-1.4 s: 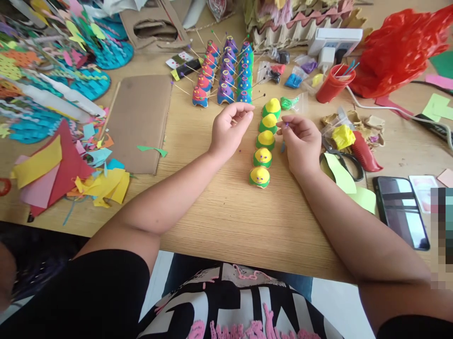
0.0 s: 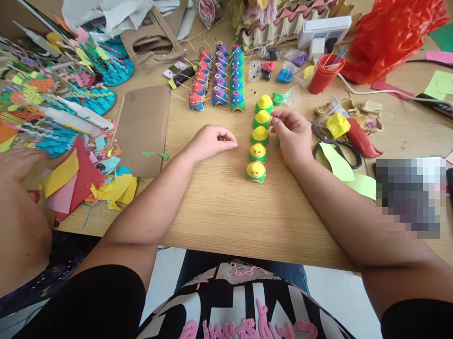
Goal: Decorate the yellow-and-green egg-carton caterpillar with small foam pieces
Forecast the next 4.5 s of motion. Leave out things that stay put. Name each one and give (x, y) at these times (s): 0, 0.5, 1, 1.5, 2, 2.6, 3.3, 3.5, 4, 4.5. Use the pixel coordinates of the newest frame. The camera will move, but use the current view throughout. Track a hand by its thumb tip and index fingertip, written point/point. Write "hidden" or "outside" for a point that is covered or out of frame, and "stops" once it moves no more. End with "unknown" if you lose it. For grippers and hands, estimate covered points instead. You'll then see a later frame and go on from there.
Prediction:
left hand: (238, 146)/(236, 146) (263, 133)/(257, 133) (259, 134)/(257, 134) (255, 129)/(254, 128) (260, 132)/(257, 131) (258, 127)/(255, 127) (255, 120)/(254, 122) (255, 120)/(255, 121) (254, 120)/(255, 121) (252, 120)/(255, 117)
right hand: (269, 116)/(268, 114) (265, 118)/(266, 117) (263, 119)/(265, 117) (264, 119)/(264, 118) (265, 119)/(264, 118) (266, 117)/(268, 115) (272, 113)/(273, 113) (273, 112)/(274, 114) (271, 113)/(272, 132) (269, 115)/(270, 125)

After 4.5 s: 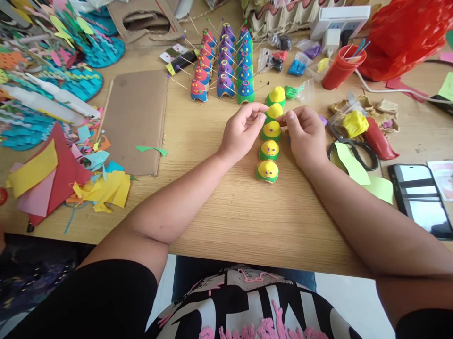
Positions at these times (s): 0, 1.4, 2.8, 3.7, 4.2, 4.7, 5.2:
left hand: (266, 114)/(268, 111) (278, 122)/(277, 123) (279, 125)/(279, 124) (279, 125)/(280, 122) (280, 127)/(281, 123) (279, 126)/(280, 127) (279, 128)/(280, 121)
right hand: (288, 109)/(284, 121) (280, 120)/(279, 133) (281, 119)/(281, 136) (283, 118)/(281, 138) (283, 117)/(281, 140) (281, 119)/(280, 139) (284, 116)/(281, 139)

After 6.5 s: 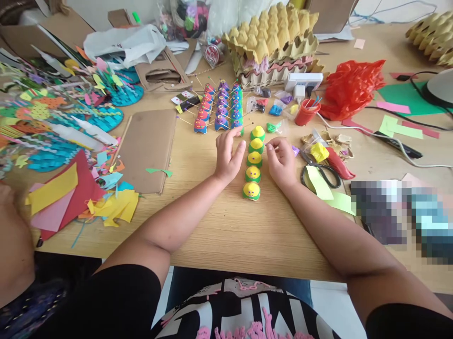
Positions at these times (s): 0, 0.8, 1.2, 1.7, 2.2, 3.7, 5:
left hand: (243, 142)/(242, 128) (247, 143)/(240, 125) (248, 142)/(240, 124) (236, 136)/(231, 155) (230, 132)/(222, 147) (204, 126)/(198, 147) (182, 121)/(212, 129)
right hand: (268, 144)/(267, 149) (267, 144)/(263, 145) (264, 145)/(259, 144) (266, 142)/(271, 156) (278, 136)/(281, 151) (298, 134)/(308, 151) (306, 128)/(306, 140)

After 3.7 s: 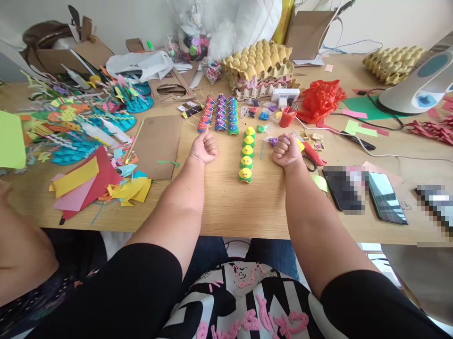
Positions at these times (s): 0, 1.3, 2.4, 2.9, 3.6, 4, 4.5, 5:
tiny strip of eye stickers: hidden hidden hidden (268, 137) (267, 124) (267, 122) (259, 125) (254, 129)
left hand: (207, 127)/(202, 142) (189, 122)/(214, 127) (208, 127)/(204, 140) (208, 128)/(217, 130) (209, 130)/(217, 131) (221, 118)/(222, 126) (247, 129)/(244, 129) (251, 136)/(252, 130)
right hand: (281, 132)/(289, 145) (285, 126)/(286, 135) (277, 131)/(283, 144) (271, 130)/(273, 144) (267, 125)/(266, 138) (265, 122)/(265, 137) (257, 123)/(258, 139) (253, 126)/(254, 136)

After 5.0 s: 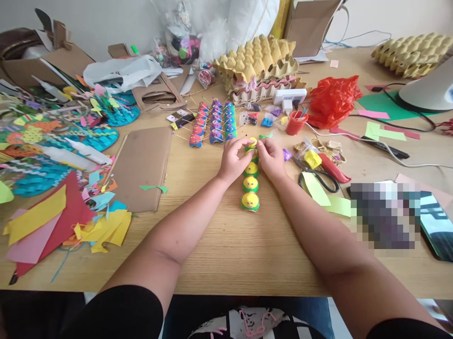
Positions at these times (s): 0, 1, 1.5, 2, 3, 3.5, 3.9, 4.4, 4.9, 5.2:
right hand: (255, 139)/(257, 150) (254, 140)/(255, 151) (253, 140)/(255, 151) (255, 139)/(255, 151) (254, 139)/(256, 152) (252, 141)/(255, 151) (252, 141)/(255, 151) (252, 141)/(255, 149) (253, 140)/(255, 141) (256, 138)/(254, 142)

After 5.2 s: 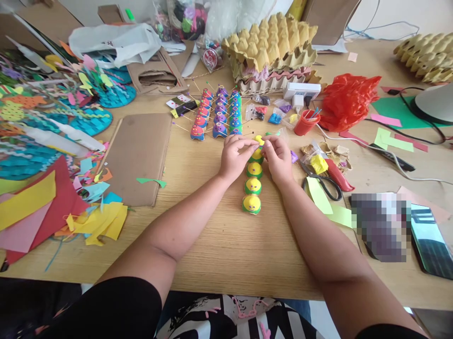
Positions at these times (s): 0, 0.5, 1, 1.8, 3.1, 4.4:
tiny strip of eye stickers: (264, 142) (262, 143) (262, 144) (276, 137) (262, 141) (260, 144)
right hand: (265, 140)/(261, 142) (263, 142)/(261, 153) (262, 143)/(260, 154) (272, 135)/(266, 153) (264, 140)/(260, 146) (261, 141)/(259, 150)

